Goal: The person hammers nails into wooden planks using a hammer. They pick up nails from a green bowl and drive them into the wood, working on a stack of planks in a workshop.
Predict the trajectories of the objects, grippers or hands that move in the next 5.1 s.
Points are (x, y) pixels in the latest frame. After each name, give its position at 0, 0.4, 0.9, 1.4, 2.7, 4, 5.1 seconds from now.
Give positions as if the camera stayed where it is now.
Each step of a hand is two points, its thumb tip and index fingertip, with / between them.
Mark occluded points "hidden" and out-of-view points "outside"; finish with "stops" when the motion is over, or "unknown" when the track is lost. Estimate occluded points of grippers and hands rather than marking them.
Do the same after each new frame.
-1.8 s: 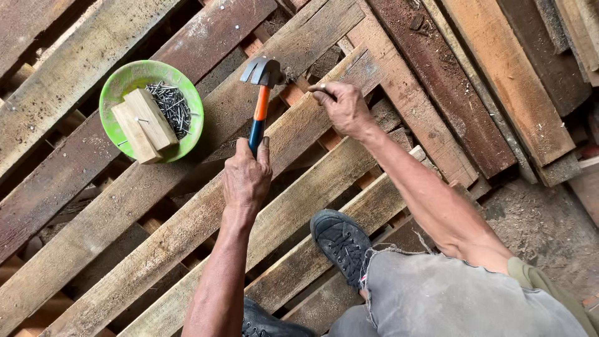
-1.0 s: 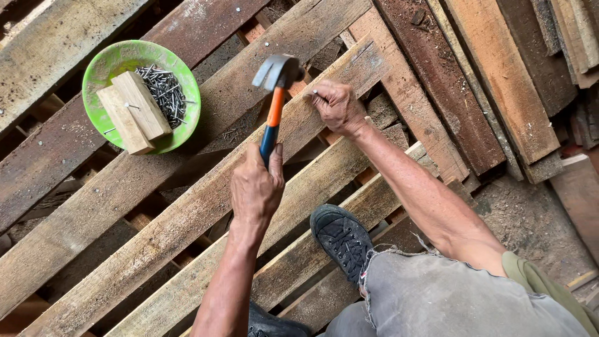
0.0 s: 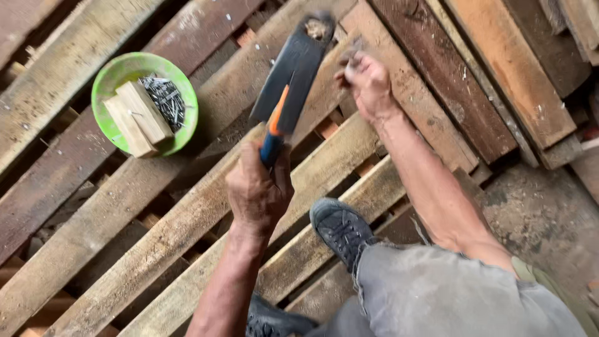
claw hammer with orange and blue handle: (279, 114) (272, 106) (283, 111) (282, 118) (290, 123) (285, 140) (250, 165)
steel nail: (352, 58) (364, 57) (354, 76) (322, 100) hidden hidden hidden
left hand: (283, 150)/(269, 149) (276, 147)/(263, 155) (290, 147)/(277, 150) (286, 158)/(269, 167) (300, 157)/(283, 158) (278, 176)/(263, 180) (255, 192)/(243, 206)
right hand: (345, 69)/(341, 58) (366, 60)/(356, 56) (347, 77)/(346, 75) (317, 104)/(314, 101) (344, 96)/(345, 78) (338, 57)/(337, 54) (146, 87)/(147, 88)

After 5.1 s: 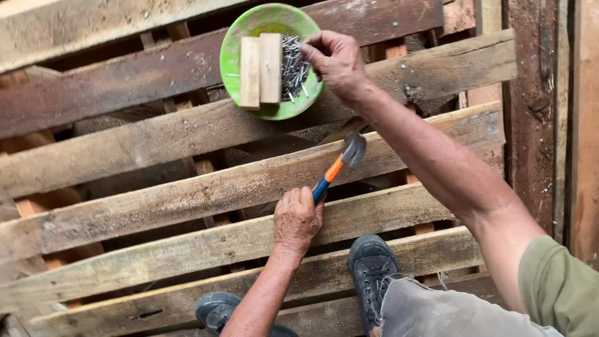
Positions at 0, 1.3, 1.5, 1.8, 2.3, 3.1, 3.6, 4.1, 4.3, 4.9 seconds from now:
claw hammer with orange and blue handle: (334, 168) (337, 163) (360, 169) (404, 199) (418, 212) (412, 211) (401, 193) (423, 198) (422, 225) (408, 201)
steel nail: hidden hidden hidden hidden hidden hidden (509, 180) (528, 187) (527, 191) (466, 207)
left hand: (324, 195)/(307, 202) (330, 199)/(313, 201) (351, 208)/(334, 207) (391, 233)/(373, 224) (396, 246)/(373, 238) (380, 243)/(366, 236) (377, 226)/(361, 221) (389, 228)/(376, 221) (395, 238)/(383, 233) (370, 223)/(360, 214)
right hand: (300, 49)/(301, 51) (434, 194)/(434, 194) (439, 192)/(438, 193) (437, 192)/(437, 193) (440, 191)/(435, 194) (461, 191)/(466, 179) (508, 183)/(511, 169) (531, 190)/(535, 179) (531, 197)/(537, 187) (458, 204)/(457, 201)

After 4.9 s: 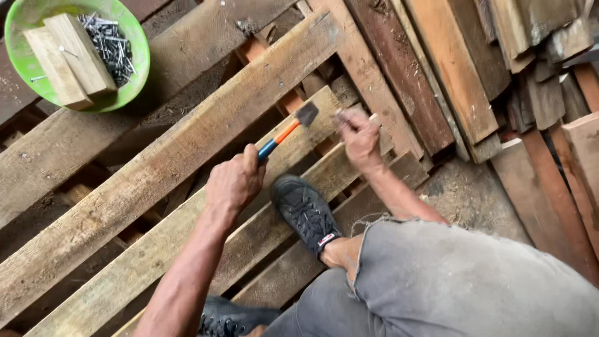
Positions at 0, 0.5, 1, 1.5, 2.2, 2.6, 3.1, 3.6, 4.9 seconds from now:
claw hammer with orange and blue handle: (286, 131) (275, 132) (305, 143) (297, 158) (295, 157) (305, 149) (262, 151) (73, 226) (88, 196)
green bowl of nails and wood blocks: (77, 49) (77, 49) (77, 49) (77, 49) (77, 49) (77, 49) (77, 49) (77, 49) (99, 58)
steel nail: (340, 114) (322, 134) hidden hidden hidden hidden hidden hidden hidden
left hand: (264, 168)/(251, 164) (264, 169)/(249, 172) (287, 177)/(271, 175) (283, 183)/(269, 182) (277, 179)/(262, 176) (280, 183)/(268, 176) (242, 189)/(227, 183) (65, 275)/(28, 292) (101, 230)/(71, 236)
right hand: (332, 115)/(331, 113) (321, 132)/(318, 131) (321, 141)/(319, 135) (342, 117)/(348, 110) (339, 112)/(343, 106) (338, 113)/(344, 108) (338, 110)/(347, 101) (134, 61)/(117, 63) (137, 45)/(134, 47)

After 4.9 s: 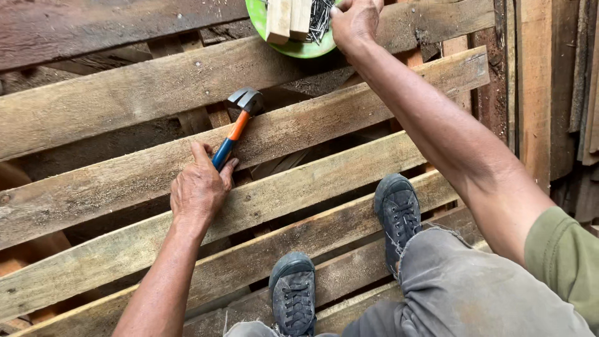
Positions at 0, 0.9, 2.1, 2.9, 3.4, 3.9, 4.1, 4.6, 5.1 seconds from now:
claw hammer with orange and blue handle: (239, 125) (242, 127) (227, 129) (229, 130) (232, 129) (241, 134) (317, 154) (456, 195) (461, 212)
green bowl of nails and wood blocks: (298, 9) (349, 119) (357, 165) stops
steel nail: hidden hidden (416, 202) (485, 240) (454, 210) (467, 190) (465, 186) (458, 185) (460, 187)
left hand: (236, 161)/(206, 155) (239, 162)/(205, 150) (232, 164)/(204, 147) (230, 164)/(210, 152) (233, 164)/(212, 151) (256, 169)/(228, 164) (322, 194)/(317, 198) (435, 230)/(429, 220) (442, 235)/(435, 222)
right hand: (333, 12)/(335, 14) (377, 139)/(380, 134) (422, 210)/(416, 205) (483, 247)/(480, 244) (455, 200)/(449, 199) (465, 189)/(455, 190) (462, 183)/(455, 184) (454, 182)/(449, 181) (463, 189)/(460, 189)

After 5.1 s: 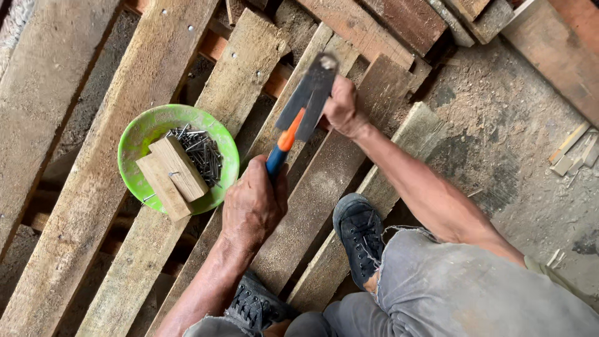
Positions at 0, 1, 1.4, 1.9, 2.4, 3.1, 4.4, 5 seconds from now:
claw hammer with orange and blue handle: (291, 131) (295, 141) (291, 146) (282, 118) (293, 125) (306, 146) (301, 133) (306, 150)
steel nail: hidden hidden (355, 86) (340, 84) (326, 104) hidden hidden hidden
steel nail: hidden hidden hidden hidden hidden hidden (376, 124) (380, 112)
left hand: (285, 172)/(270, 164) (285, 169)/(276, 172) (284, 172)/(274, 177) (276, 168)/(267, 172) (286, 172)/(271, 173) (295, 178)/(282, 178) (285, 179)/(274, 177) (293, 179)/(283, 177)
right hand: (305, 89)/(302, 92) (364, 67)/(358, 76) (361, 69)/(351, 83) (334, 88)/(332, 84) (322, 105)/(318, 105) (316, 107)/(316, 99) (374, 123)/(375, 120) (375, 113)/(381, 109)

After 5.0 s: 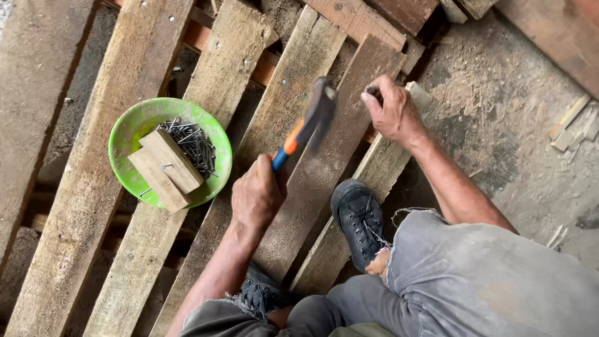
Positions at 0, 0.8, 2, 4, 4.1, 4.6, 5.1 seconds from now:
claw hammer with orange and blue handle: (295, 138) (317, 130) (353, 145) (276, 185) (279, 187) (276, 185) (268, 178)
steel nail: (367, 95) (351, 112) (357, 107) hidden hidden hidden hidden
left hand: (283, 167)/(273, 165) (307, 171)/(290, 169) (326, 171)/(310, 165) (256, 216)/(239, 212) (260, 213)/(242, 212) stops
right hand: (364, 98)/(370, 94) (342, 108)/(346, 113) (383, 38)/(384, 49) (243, 87)/(260, 89) (221, 118)/(215, 113) (202, 137)/(198, 138) (227, 148)/(221, 151)

